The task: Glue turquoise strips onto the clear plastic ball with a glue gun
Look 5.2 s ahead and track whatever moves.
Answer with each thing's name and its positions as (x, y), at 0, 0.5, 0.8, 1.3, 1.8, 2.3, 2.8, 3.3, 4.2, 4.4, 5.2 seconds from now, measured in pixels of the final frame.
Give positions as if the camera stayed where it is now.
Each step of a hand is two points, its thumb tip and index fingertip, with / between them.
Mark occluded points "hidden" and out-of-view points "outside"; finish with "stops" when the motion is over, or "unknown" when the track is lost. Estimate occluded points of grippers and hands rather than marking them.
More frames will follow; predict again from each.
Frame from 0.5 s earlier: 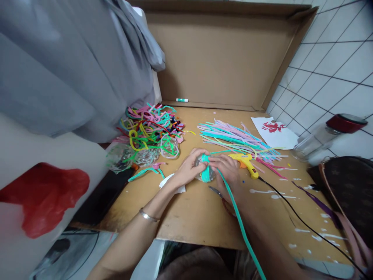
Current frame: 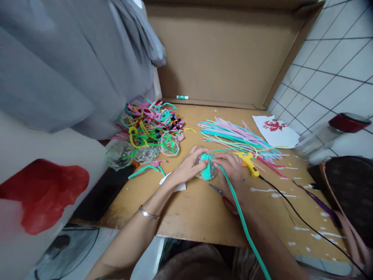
clear plastic ball with turquoise band: (206, 167) (207, 169) (207, 168) (208, 167) (207, 168) (208, 168) (206, 165) (205, 160) stops
long turquoise strip: (242, 220) (244, 220) (244, 220) (243, 220) (245, 221) (255, 221) (222, 220) (227, 221) (235, 211) (235, 211) (236, 207)
yellow glue gun: (247, 159) (247, 159) (247, 159) (247, 159) (247, 159) (247, 159) (247, 159) (241, 157) (253, 148) (251, 148) (239, 151)
left hand: (207, 161)/(211, 156) (209, 162)/(212, 158) (209, 161)/(213, 157) (211, 162)/(213, 154) (213, 168)/(214, 156) (212, 188)/(214, 156) (210, 177)/(213, 156) (209, 172)/(206, 149) (208, 169)/(203, 148) (209, 170)/(204, 148) (211, 171)/(207, 148)
right hand: (216, 164)/(211, 162) (214, 165)/(209, 164) (214, 164)/(209, 163) (215, 164)/(210, 162) (216, 164)/(210, 163) (215, 164)/(211, 163) (219, 168)/(208, 162) (240, 160)/(250, 160) (246, 155)/(255, 152) (246, 155)/(252, 152) (237, 158)/(243, 157)

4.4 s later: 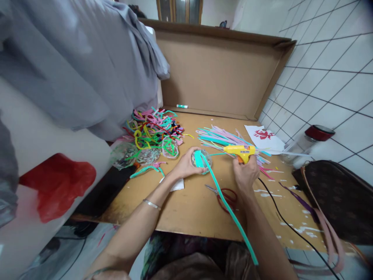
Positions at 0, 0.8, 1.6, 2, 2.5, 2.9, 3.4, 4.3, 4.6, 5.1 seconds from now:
long turquoise strip: (227, 207) (229, 204) (243, 200) (237, 202) (242, 204) (248, 202) (246, 204) (244, 199) stops
yellow glue gun: (242, 152) (232, 154) stops
right hand: (238, 159)/(243, 156) (230, 161)/(235, 160) (228, 161)/(234, 161) (229, 161)/(234, 161) (230, 161)/(234, 160) (229, 160)/(234, 160) (230, 160)/(234, 161) stops

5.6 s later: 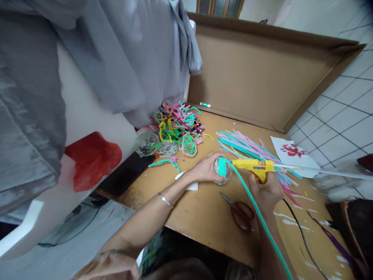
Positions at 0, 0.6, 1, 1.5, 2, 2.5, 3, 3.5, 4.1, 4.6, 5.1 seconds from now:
long turquoise strip: (261, 218) (262, 222) (266, 220) (266, 221) (263, 222) (265, 225) (262, 231) (269, 219) (240, 215) (269, 224) (288, 236)
right hand: (254, 174)/(258, 176) (254, 174)/(259, 178) (255, 174)/(258, 177) (255, 174)/(258, 177) (255, 174)/(258, 178) (253, 171)/(259, 174) (253, 178)/(254, 177) (231, 171)/(236, 166) (237, 169)/(233, 169) stops

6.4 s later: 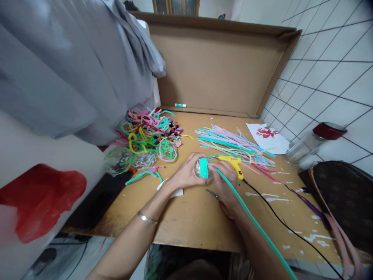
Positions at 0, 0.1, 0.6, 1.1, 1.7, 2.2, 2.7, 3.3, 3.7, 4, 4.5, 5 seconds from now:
long turquoise strip: (252, 218) (256, 218) (254, 220) (254, 223) (254, 223) (257, 226) (259, 226) (227, 220) (231, 219) (239, 219) (250, 208) (248, 191)
left hand: (208, 181)/(206, 158) (208, 181)/(206, 157) (208, 181)/(206, 158) (208, 181)/(206, 155) (207, 181)/(207, 158) (210, 182)/(207, 157) (210, 181)/(209, 160) (210, 184)/(206, 158) (207, 178)/(206, 158) (205, 177)/(205, 157) (204, 174)/(201, 155) (207, 171)/(200, 154)
right hand: (212, 167)/(208, 169) (212, 167)/(208, 169) (212, 168)/(208, 170) (212, 168)/(207, 171) (211, 168)/(207, 169) (212, 168)/(208, 168) (211, 168)/(208, 167) (211, 171)/(207, 168) (210, 172)/(206, 170) (209, 170)/(206, 167) (208, 175)/(206, 172) (218, 166)/(214, 163)

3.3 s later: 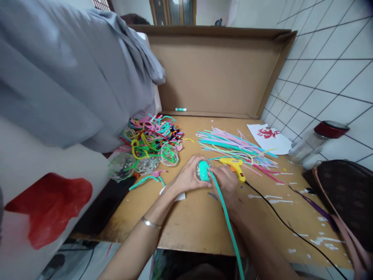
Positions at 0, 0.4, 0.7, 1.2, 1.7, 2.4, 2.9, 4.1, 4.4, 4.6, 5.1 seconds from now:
clear plastic ball with turquoise band: (203, 172) (203, 170) (202, 169) stops
long turquoise strip: (229, 223) (234, 222) (242, 222) (253, 210) (250, 193) (246, 191) (250, 185) (255, 193) (258, 194) stops
yellow glue gun: (235, 165) (235, 165) (235, 165) (235, 165) (235, 165) (232, 162) (241, 153) (230, 157) stops
left hand: (211, 187)/(207, 161) (209, 181)/(207, 161) (207, 180)/(206, 160) (205, 177)/(202, 158) (208, 174)/(201, 157) (206, 172)/(199, 156) (206, 172)/(199, 155) (208, 173)/(201, 155) stops
right hand: (211, 174)/(208, 171) (211, 175)/(207, 173) (210, 173)/(207, 170) (209, 178)/(207, 175) (218, 169)/(215, 166) (231, 166)/(241, 164) (237, 159)/(246, 157) (227, 163)/(235, 164) stops

